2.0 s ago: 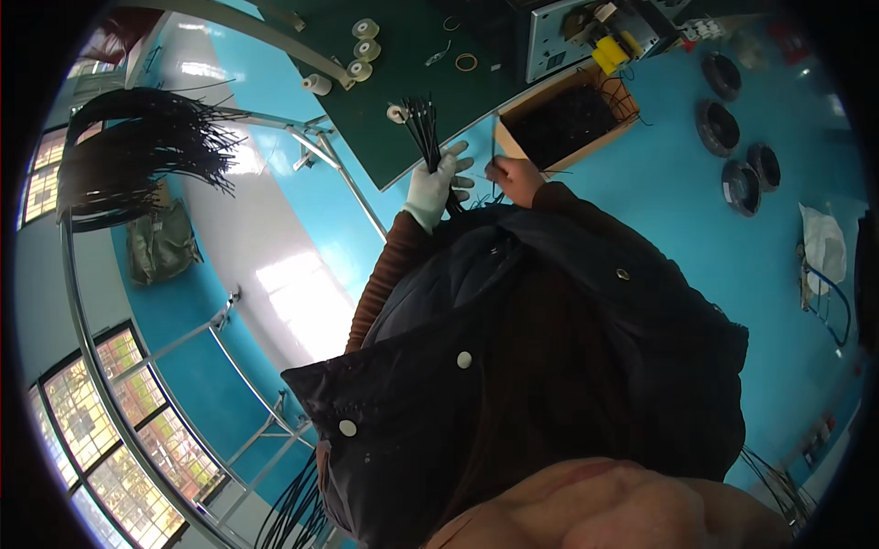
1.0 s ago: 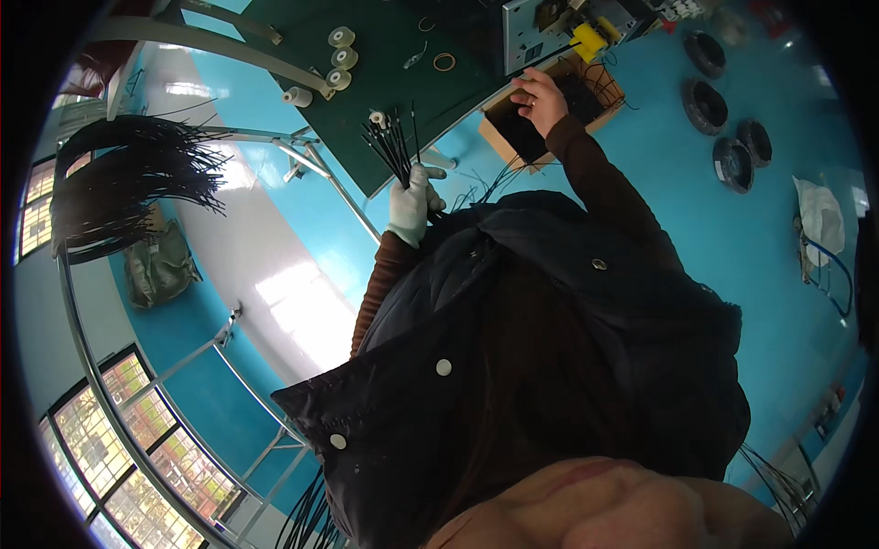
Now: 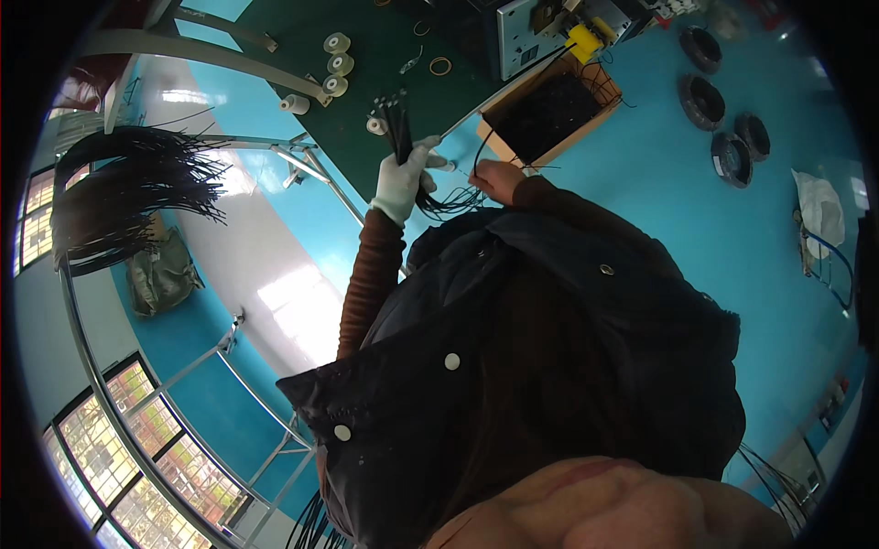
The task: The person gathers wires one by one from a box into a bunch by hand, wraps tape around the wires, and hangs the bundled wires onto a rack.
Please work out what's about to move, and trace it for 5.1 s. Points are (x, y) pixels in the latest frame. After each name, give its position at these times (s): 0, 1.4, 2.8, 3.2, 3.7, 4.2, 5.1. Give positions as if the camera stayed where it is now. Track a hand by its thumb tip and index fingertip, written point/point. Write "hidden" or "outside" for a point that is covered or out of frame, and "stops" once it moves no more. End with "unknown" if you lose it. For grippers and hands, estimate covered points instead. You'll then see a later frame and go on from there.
bunch of black wires: (404, 156) (384, 179) (412, 166) (414, 167) (404, 175) (403, 188) (387, 191)
left hand: (423, 146)/(437, 143) (396, 166)/(411, 158) (427, 156)/(442, 155) (432, 157)/(450, 157) (421, 163)/(436, 177) (426, 180)/(435, 181) (404, 180)/(412, 172)
right hand: (469, 181)/(479, 180) (533, 109)/(537, 99) (460, 194)/(466, 193) (450, 191)/(456, 188) (498, 129)/(502, 125) (540, 55)/(527, 58) (431, 190)/(435, 195)

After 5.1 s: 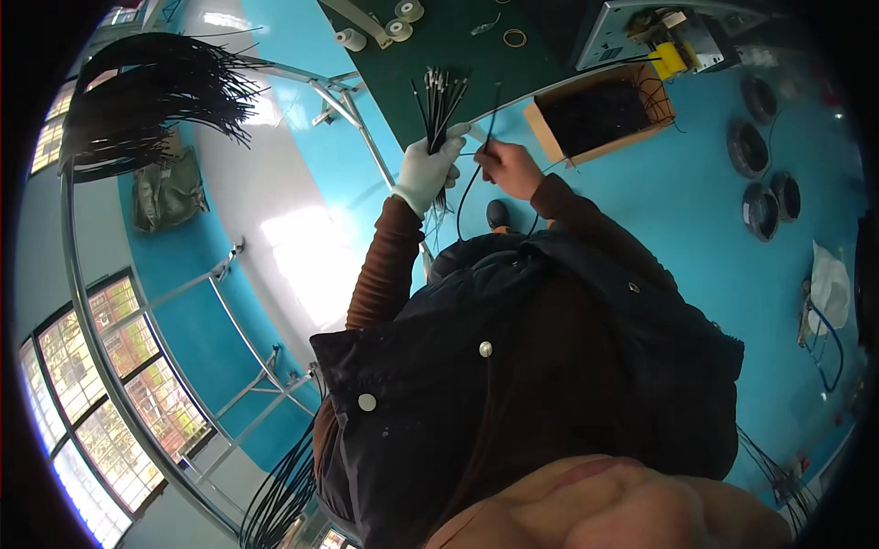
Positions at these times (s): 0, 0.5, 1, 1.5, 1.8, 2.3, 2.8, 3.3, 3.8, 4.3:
bunch of black wires: (435, 145) (456, 147) (323, 241) (382, 259) (403, 250) (448, 203) (446, 216) (452, 243) (452, 235) (466, 204)
left hand: (457, 139)/(466, 133) (479, 141)/(489, 143) (329, 218)/(339, 216) (398, 243)/(408, 245) (420, 237)/(431, 229) (469, 195)/(486, 185) (465, 209)/(477, 219) (469, 228)/(483, 233) (470, 221)/(487, 227) (485, 193)/(496, 186)
right hand: (478, 157)/(481, 162) (478, 162)/(482, 160) (598, 78)/(589, 69) (588, 75)/(580, 77) (590, 70)/(581, 75) (499, 209)/(505, 212) (571, 149)/(572, 147) (606, 62)/(598, 64) (601, 66)/(593, 72) (527, 171)/(531, 174)

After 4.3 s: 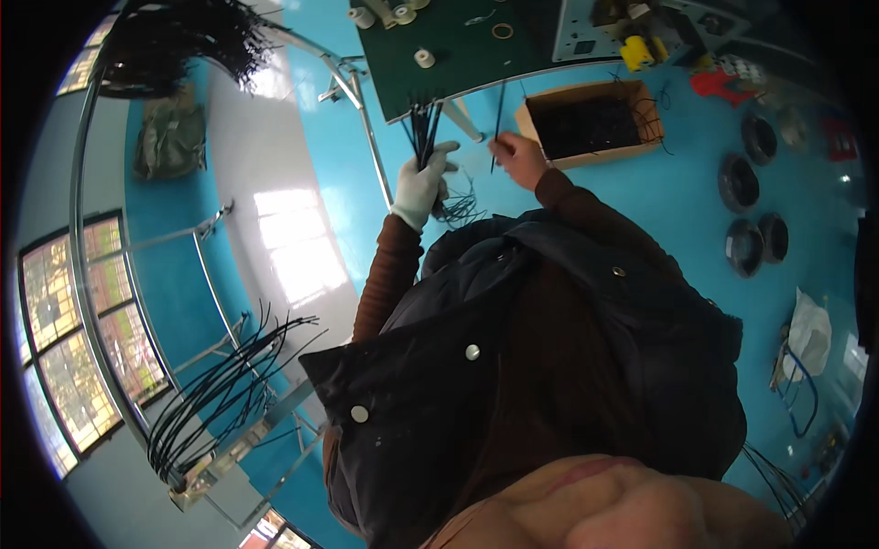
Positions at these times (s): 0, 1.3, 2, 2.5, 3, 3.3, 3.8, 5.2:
bunch of black wires: (423, 162) (413, 192) (421, 174) (438, 144) (424, 173) (419, 173) (420, 178) (412, 178)
left hand: (441, 153)/(455, 151) (434, 179)/(443, 189) (442, 167)/(454, 175) (461, 135)/(472, 133) (444, 163)/(456, 171) (439, 161)/(453, 172) (436, 167)/(450, 178) (430, 165)/(444, 171)
right hand: (490, 146)/(495, 151) (568, 56)/(560, 60) (545, 81)/(542, 88) (469, 187)/(474, 183) (548, 92)/(550, 87) (564, 60)/(561, 55) (555, 59)/(543, 63) (553, 97)/(554, 86)

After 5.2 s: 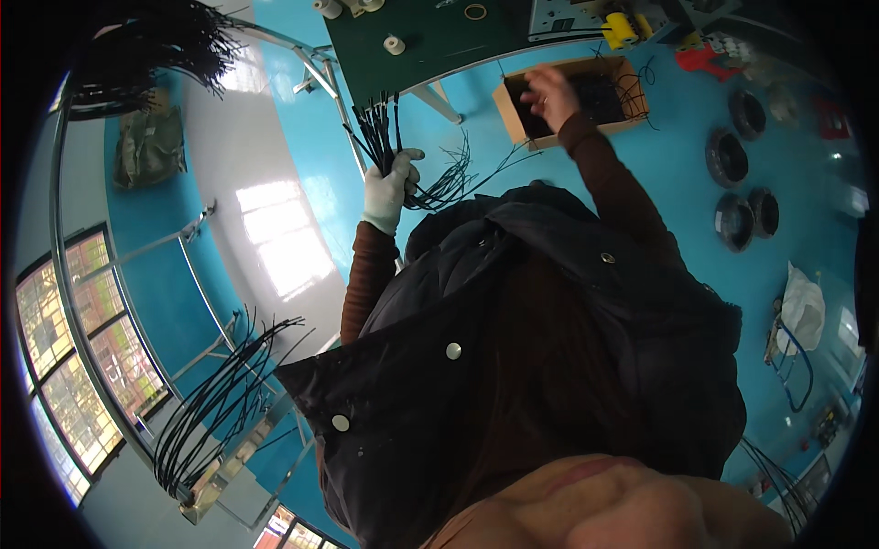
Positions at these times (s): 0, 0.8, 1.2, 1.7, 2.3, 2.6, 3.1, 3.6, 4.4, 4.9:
bunch of black wires: (387, 170) (393, 182) (401, 168) (414, 136) (421, 149) (400, 166) (406, 171) (405, 165) (403, 156) (398, 153)
left hand: (405, 155)/(420, 160) (411, 172)/(424, 177) (423, 157)/(434, 161) (438, 123)/(448, 126) (442, 140)/(455, 137) (420, 156)/(426, 138) (426, 165)/(438, 163) (426, 154)/(438, 147) (422, 149)/(437, 150) (423, 152)/(433, 161)
right hand: (533, 77)/(534, 66) (532, 46)/(519, 50) (541, 54)/(530, 60) (465, 155)/(467, 159) (460, 191)/(461, 189) (551, 78)/(559, 69) (545, 40)/(540, 43) (542, 47)/(540, 53) (443, 184)/(447, 176) (385, 156)/(364, 135)

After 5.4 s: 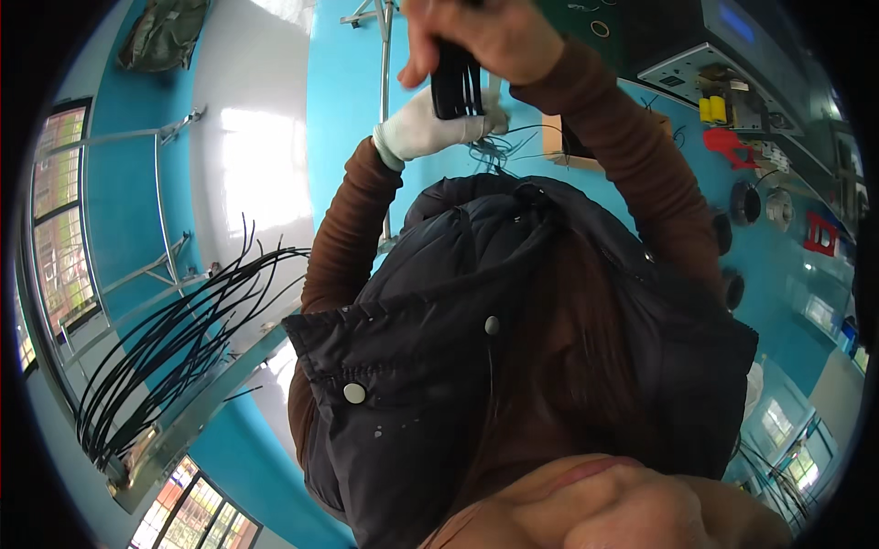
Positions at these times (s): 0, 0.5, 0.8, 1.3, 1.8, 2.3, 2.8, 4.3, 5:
bunch of black wires: (457, 93) (467, 52) (516, 42) (494, 19) (486, 16) (491, 22) (492, 21) (501, 25) (517, 39)
left hand: (494, 121)/(498, 113) (471, 87)/(487, 105) (513, 64)/(515, 89) (506, 22)/(502, 34) (498, 25)/(501, 31) (502, 30)/(502, 36) (503, 27)/(504, 36) (507, 31)/(507, 33) (519, 48)/(507, 48)

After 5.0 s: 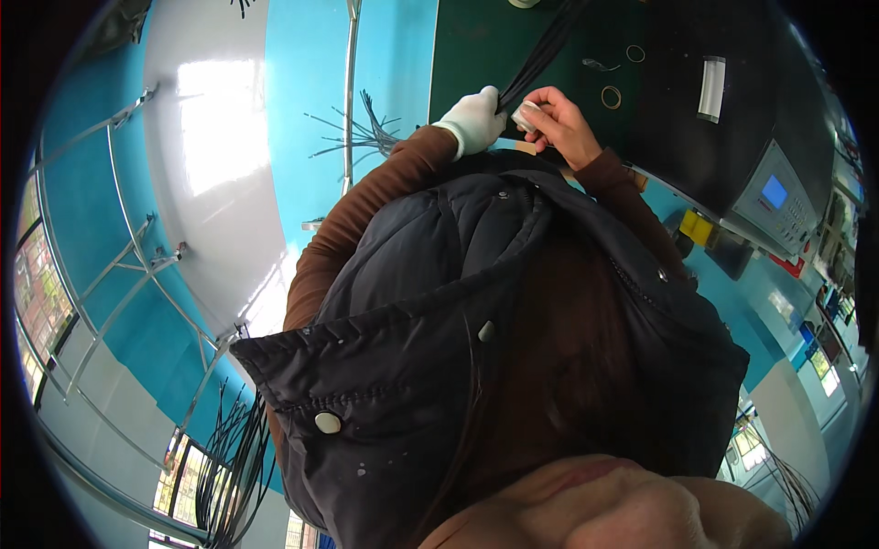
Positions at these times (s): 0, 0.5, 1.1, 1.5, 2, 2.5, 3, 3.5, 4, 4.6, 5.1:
bunch of black wires: (504, 100) (530, 110) (517, 98) (519, 99) (543, 101) (527, 100) (520, 92) (522, 85) (541, 73) hidden hidden
small roll of clear tape: (527, 117) (519, 90) (511, 84) (539, 113) (529, 102) (521, 89) (540, 128) (538, 150) hidden hidden hidden
left hand: (504, 116)/(490, 109) (524, 132)/(522, 136) (518, 124)/(511, 134) (522, 120)/(516, 129) (525, 126)/(522, 121) (530, 122)/(526, 132) (527, 108)/(515, 128) (515, 89)/(507, 115) (541, 103)/(528, 121) unknown
right hand: (526, 107)/(524, 106) (538, 117)/(536, 97) (519, 89)/(501, 71) (527, 112)/(523, 109) (540, 106)/(538, 114) (523, 102)/(515, 73) (525, 112)/(516, 108) (514, 132)/(511, 144) (553, 95)/(566, 100) (553, 79)/(562, 87) (551, 113)/(578, 86)

